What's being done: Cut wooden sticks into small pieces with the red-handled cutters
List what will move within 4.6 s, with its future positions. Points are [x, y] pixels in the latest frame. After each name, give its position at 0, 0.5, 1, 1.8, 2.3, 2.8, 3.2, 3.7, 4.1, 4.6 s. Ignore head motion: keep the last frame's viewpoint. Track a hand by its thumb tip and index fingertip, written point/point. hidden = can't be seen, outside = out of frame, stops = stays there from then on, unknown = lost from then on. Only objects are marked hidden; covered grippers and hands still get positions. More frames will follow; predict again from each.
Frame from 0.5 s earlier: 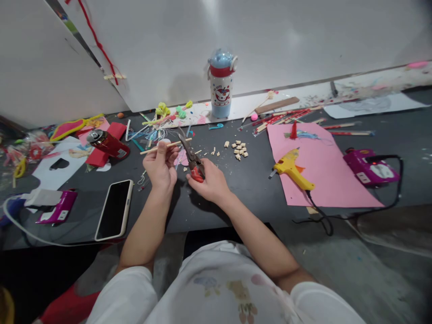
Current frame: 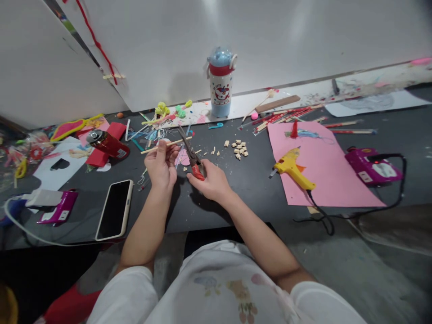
red-handled cutters: [194, 159] [199, 153] [199, 153] [199, 156] [191, 163] [190, 164] [191, 161] [200, 154] stops
thin wooden stick: [167, 145] [173, 136] [172, 136] [172, 139] [159, 149] [160, 149] [164, 149] [175, 137] stops
left hand: [161, 138]/[169, 143] [210, 177]/[209, 152] [210, 175]/[209, 157] [188, 149]/[191, 140] [159, 143]/[166, 144] [160, 143]/[165, 145] [164, 142]/[169, 143] [202, 166]/[203, 147] [209, 170]/[211, 157] [210, 169]/[211, 157]
right hand: [188, 175]/[197, 172] [192, 168]/[197, 165] [193, 167]/[197, 155] [191, 170]/[198, 168] [185, 183]/[190, 171] [184, 182]/[191, 164] [184, 178]/[192, 165] [190, 170]/[196, 166] [192, 167]/[197, 159] [193, 168]/[196, 158]

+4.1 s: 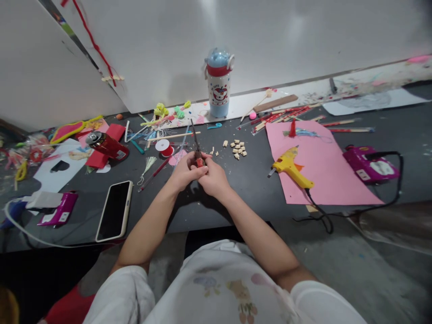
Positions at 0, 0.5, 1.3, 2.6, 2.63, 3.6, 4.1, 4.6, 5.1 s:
red-handled cutters: [198, 153] [197, 152] [194, 158] [190, 162] [190, 162] [196, 154] stops
thin wooden stick: [173, 137] [172, 137] [166, 145] [163, 147] [163, 147] [172, 137] [173, 137] [173, 136] [184, 134]
left hand: [208, 170]/[209, 157] [208, 169]/[209, 157] [161, 142]/[165, 142] [154, 139]/[162, 146] [154, 139]/[162, 146] [210, 179]/[209, 153] [209, 170]/[207, 155] [208, 167]/[206, 154] [184, 141]/[185, 133]
right hand: [191, 168]/[196, 159] [192, 168]/[195, 158] [186, 175]/[194, 166] [183, 180]/[191, 162] [183, 180]/[191, 162] [190, 169]/[196, 163] [191, 168]/[196, 154] [191, 167]/[197, 158] [190, 167]/[200, 168]

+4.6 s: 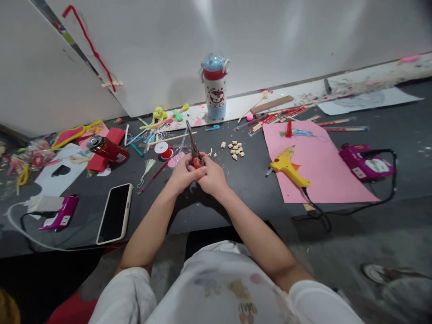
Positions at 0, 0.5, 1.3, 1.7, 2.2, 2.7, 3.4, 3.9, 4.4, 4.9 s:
thin wooden stick: [171, 139] [182, 136] [184, 135] [184, 134] [187, 133] [190, 132] [181, 134] [159, 127] [179, 138] [159, 125]
left hand: [206, 168]/[204, 155] [181, 143]/[183, 136] [182, 139]/[183, 140] [183, 138]/[185, 138] [186, 135]/[189, 136] [191, 133]/[193, 134] [188, 133]/[190, 136] [164, 132]/[165, 129] [182, 143]/[180, 142] [170, 125]/[167, 124]
right hand: [189, 168]/[195, 160] [188, 169]/[198, 170] [191, 170]/[196, 167] [190, 168]/[196, 166] [191, 165]/[200, 168] [194, 162]/[200, 166] unknown

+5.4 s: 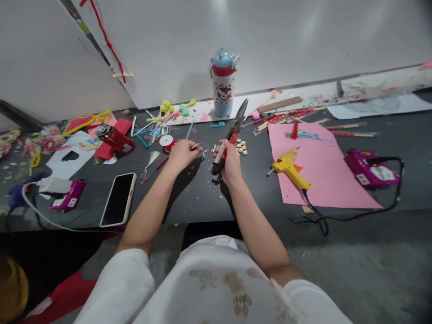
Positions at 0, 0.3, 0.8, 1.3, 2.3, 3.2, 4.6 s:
red-handled cutters: [233, 135] [234, 136] [224, 137] [212, 141] [191, 154] [191, 154] [194, 145]
thin wooden stick: [220, 153] [220, 154] [216, 152] [204, 145] [179, 128] hidden [177, 125]
left hand: [202, 150]/[200, 152] [196, 147]/[195, 150] [215, 164]/[215, 162] [211, 166]/[208, 168] [178, 131]/[183, 135] [181, 136]/[184, 140] [200, 155]/[197, 144]
right hand: [224, 139]/[221, 143] [226, 139]/[223, 143] [222, 141]/[215, 146] [216, 144]/[207, 148] [195, 160]/[193, 156] [195, 159]/[192, 156] [188, 168]/[194, 153]

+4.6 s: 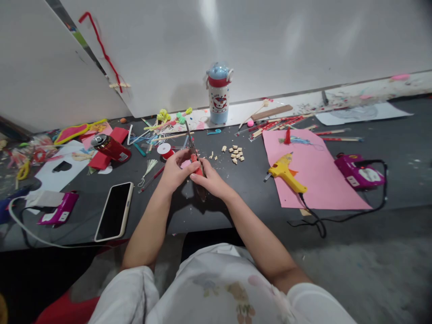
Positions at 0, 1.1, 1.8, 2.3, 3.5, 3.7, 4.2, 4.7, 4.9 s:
red-handled cutters: [193, 153] [193, 155] [195, 159] [187, 168] [198, 155] [197, 153] stops
thin wooden stick: [177, 134] [176, 139] [173, 140] [160, 150] [179, 137] stops
left hand: [200, 163]/[196, 152] [203, 173]/[202, 156] [184, 153]/[184, 143] [162, 145]/[167, 145] [196, 156]/[202, 153] [205, 165]/[208, 158] [202, 162]/[205, 159] stops
right hand: [189, 176]/[193, 161] [189, 180]/[194, 163] [188, 180]/[193, 168] [183, 191]/[188, 174] [191, 175]/[196, 168] [192, 174]/[195, 166] [192, 173]/[196, 161] stops

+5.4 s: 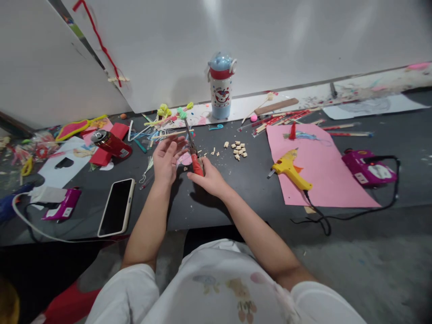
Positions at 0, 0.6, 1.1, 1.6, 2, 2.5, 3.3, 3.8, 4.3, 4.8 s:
red-handled cutters: [194, 154] [187, 163] [188, 163] [192, 156] [195, 151] [194, 150] [189, 158] [188, 162] stops
thin wooden stick: [171, 136] [160, 144] [162, 145] [168, 139] [175, 134] [174, 135] [164, 143] [160, 145] stops
left hand: [177, 143]/[177, 137] [162, 143]/[164, 142] [162, 142]/[166, 143] [173, 141]/[183, 141] [205, 165]/[208, 153] [203, 165]/[206, 156] [165, 140]/[169, 137] [159, 141]/[167, 142] stops
right hand: [187, 174]/[194, 165] [183, 187]/[189, 167] [183, 184]/[190, 167] [187, 176]/[194, 169] [190, 172]/[193, 163] [190, 171]/[195, 158] [185, 178]/[192, 171] [183, 182]/[190, 169] stops

